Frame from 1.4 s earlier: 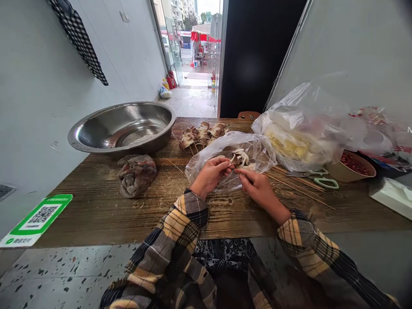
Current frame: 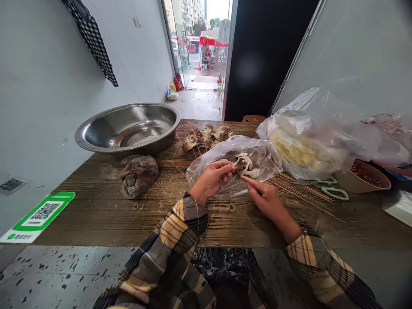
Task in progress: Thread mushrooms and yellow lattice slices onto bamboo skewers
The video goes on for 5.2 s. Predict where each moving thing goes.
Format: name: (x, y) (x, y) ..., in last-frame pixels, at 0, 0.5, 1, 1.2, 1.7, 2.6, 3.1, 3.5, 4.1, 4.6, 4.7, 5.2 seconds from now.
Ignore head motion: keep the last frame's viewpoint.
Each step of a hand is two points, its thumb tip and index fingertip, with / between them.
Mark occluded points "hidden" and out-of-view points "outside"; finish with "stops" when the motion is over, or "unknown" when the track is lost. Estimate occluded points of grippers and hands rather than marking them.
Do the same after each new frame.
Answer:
bamboo skewer: (242, 178) (241, 175) (242, 174) (242, 174) (246, 180) (264, 185) (264, 184) (254, 185) (252, 184) (252, 185) (251, 184) (248, 184)
oyster mushroom piece: (237, 166) (239, 163) (240, 163) (240, 163) (244, 169) (256, 168) (256, 168) (246, 171) (244, 172) (243, 173) (242, 172) (241, 174)
left hand: (235, 166)/(234, 166) (236, 167)/(236, 166) (236, 165)/(236, 166) (237, 167)/(237, 166) (244, 173)/(240, 173) (239, 164)/(237, 163) (232, 164)/(233, 167) (236, 164)/(236, 163) (233, 164)/(233, 164) (237, 165)/(234, 165) (236, 165)/(234, 165) (233, 161)/(228, 163)
right hand: (248, 186)/(240, 177) (250, 186)/(241, 177) (250, 186)/(241, 177) (250, 186)/(241, 178) (247, 182)/(241, 180) (257, 175)/(251, 174) (256, 176)/(249, 174) (249, 182)/(241, 178) stops

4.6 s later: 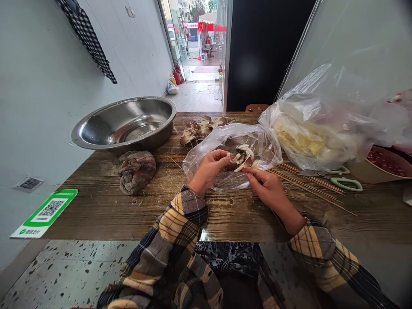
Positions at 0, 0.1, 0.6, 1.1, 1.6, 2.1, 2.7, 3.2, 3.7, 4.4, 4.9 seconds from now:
bamboo skewer: (251, 179) (251, 178) (248, 177) (250, 176) (249, 177) (248, 176) (248, 176) (250, 178) (250, 178) (263, 184) (266, 185)
oyster mushroom piece: (241, 166) (241, 165) (239, 168) (242, 165) (240, 167) (239, 168) (239, 168) (241, 167) (241, 168) (252, 161) (255, 160)
oyster mushroom piece: (232, 161) (231, 161) (234, 152) (234, 159) (228, 158) (232, 155) (234, 158) (238, 162) (239, 163) (242, 160) (244, 158)
left hand: (234, 158)/(232, 157) (234, 157)/(231, 157) (230, 154)/(225, 156) (230, 156)/(229, 155) (232, 152)/(228, 153) (232, 156)/(229, 154) (232, 156)/(228, 156) (238, 163)/(234, 163) (243, 162)/(240, 167) (231, 152)/(234, 154) (234, 159)/(235, 160)
right hand: (248, 176)/(240, 171) (248, 176)/(240, 171) (246, 177)/(238, 173) (249, 174)/(241, 170) (246, 177)/(239, 172) (246, 177)/(239, 172) (246, 177)/(239, 172) (246, 175)/(239, 174) (244, 174)/(241, 177) (254, 167)/(249, 169) (256, 165)/(251, 166)

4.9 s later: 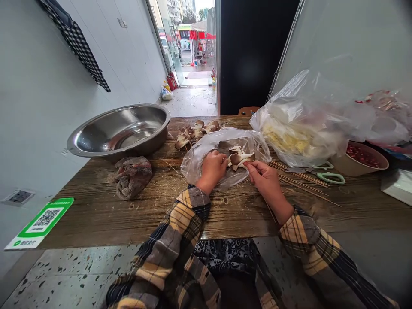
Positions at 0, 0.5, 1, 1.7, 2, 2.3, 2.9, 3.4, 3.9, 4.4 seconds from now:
bamboo skewer: (257, 183) (258, 185) (254, 183) (248, 185) stops
oyster mushroom piece: (245, 160) (247, 160) (240, 164) (234, 169) (236, 168) stops
oyster mushroom piece: (236, 159) (237, 159) (230, 165) (225, 171) (227, 169) (226, 170) (227, 171) (234, 167) stops
oyster mushroom piece: hidden (227, 155) (220, 156) (225, 156) (228, 155) (227, 152) (230, 156) (235, 159) stops
left hand: (227, 160)/(228, 161) (228, 158)/(228, 159) (223, 159)/(219, 154) (224, 156)/(221, 153) (226, 156)/(222, 156) (224, 155)/(220, 156) (228, 159)/(223, 156) (235, 163)/(232, 161) (233, 158)/(235, 162) (235, 160)/(236, 164)
right hand: (246, 165)/(242, 166) (247, 164)/(243, 168) (242, 171)/(238, 174) (236, 175)/(233, 179) (238, 173)/(235, 179) stops

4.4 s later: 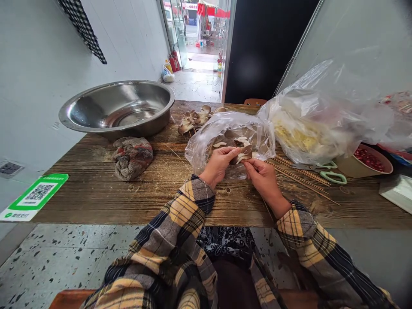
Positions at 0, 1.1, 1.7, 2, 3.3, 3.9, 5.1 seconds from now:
bamboo skewer: (255, 177) (264, 178) (261, 178) (260, 177) (267, 176) (263, 179) (256, 178)
oyster mushroom piece: (243, 157) (254, 152) (251, 152) (249, 154) (258, 152) (253, 156) (244, 160)
oyster mushroom piece: (239, 155) (246, 150) (242, 151) (240, 154) (251, 148) (245, 152) (235, 160)
oyster mushroom piece: (245, 150) (253, 146) (249, 146) (247, 149) (260, 145) (252, 149) (243, 153)
oyster mushroom piece: hidden (235, 151) (235, 142) (234, 140) (234, 143) (229, 145) (238, 141)
left hand: (244, 149)/(243, 154) (234, 155)/(235, 156) (234, 143)/(232, 144) (232, 144)/(230, 143) (232, 146)/(230, 144) (230, 145)/(227, 142) (231, 142)/(230, 141)
right hand: (243, 163)/(241, 168) (256, 155)/(252, 159) (252, 157)/(248, 162) (250, 159)/(245, 164) (264, 153)/(258, 156) (256, 158)/(251, 161) (246, 164)/(243, 170)

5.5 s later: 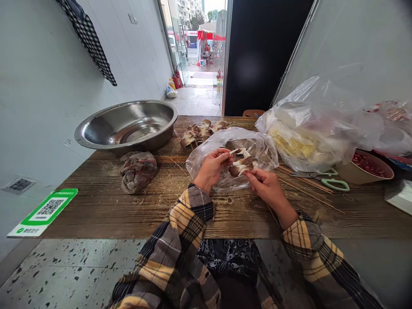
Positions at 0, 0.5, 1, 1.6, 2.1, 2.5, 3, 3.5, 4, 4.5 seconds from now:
bamboo skewer: (256, 188) (256, 187) (257, 187) (268, 186) (268, 187) (260, 187) stops
oyster mushroom piece: (243, 170) (244, 169) (245, 169) (257, 164) (258, 164) (248, 168) (244, 172) stops
oyster mushroom piece: (235, 170) (235, 170) (236, 168) (249, 160) (249, 161) (239, 168) (234, 172) stops
oyster mushroom piece: (243, 163) (243, 163) (244, 163) (257, 158) (257, 157) (247, 162) (242, 166) stops
oyster mushroom piece: (237, 152) (239, 154) (240, 156) (255, 153) (256, 153) (246, 158) (242, 161) stops
left hand: (231, 154)/(230, 153) (235, 156)/(233, 156) (232, 151)/(236, 154) (244, 168)/(243, 167) (241, 159)/(240, 160) (230, 152)/(228, 152) (234, 153)/(230, 153) (234, 154)/(230, 153) (234, 155)/(233, 155) (237, 159)/(236, 158)
right hand: (246, 175)/(244, 180) (246, 173)/(245, 180) (248, 172)/(244, 176) (259, 165)/(255, 168) (259, 165)/(254, 169) (251, 171)/(248, 176) (246, 175)/(243, 179) stops

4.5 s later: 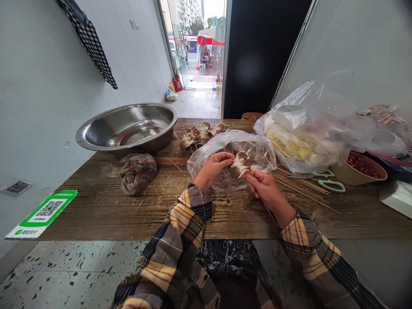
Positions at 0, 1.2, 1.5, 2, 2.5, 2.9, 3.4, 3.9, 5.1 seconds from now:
bamboo skewer: (256, 189) (255, 187) (253, 188) (256, 188) (268, 187) (267, 187) (273, 185) (269, 187) (257, 192)
oyster mushroom piece: (243, 173) (243, 170) (242, 171) (244, 172) (257, 165) (257, 164) (266, 163) (259, 165) (244, 174)
oyster mushroom piece: (234, 173) (234, 170) (233, 170) (236, 171) (250, 161) (249, 162) (258, 162) (251, 163) (235, 174)
oyster mushroom piece: (242, 167) (242, 165) (241, 165) (243, 167) (258, 159) (257, 159) (267, 160) (260, 160) (242, 168)
oyster mushroom piece: (241, 163) (241, 161) (240, 161) (243, 162) (258, 155) (258, 155) (267, 157) (260, 156) (241, 163)
oyster mushroom piece: (240, 157) (240, 155) (240, 155) (243, 156) (260, 151) (258, 151) (270, 155) (262, 154) (241, 158)
oyster mushroom piece: hidden hidden hidden hidden hidden hidden hidden (234, 164) (224, 160)
left hand: (236, 161)/(235, 160) (237, 156)/(235, 160) (238, 158)/(236, 158) (242, 159)/(238, 161) (226, 151)/(227, 153) (222, 158)/(226, 156) (226, 164)/(225, 165) (233, 164)/(236, 164) (225, 156)/(226, 157)
right hand: (245, 175)/(242, 179) (245, 175)/(242, 177) (244, 176)/(240, 179) (246, 175)/(244, 181) (260, 167)/(255, 170) (259, 167)/(254, 171) (267, 167)/(264, 175) (262, 168)/(259, 175) (248, 177)/(245, 182)

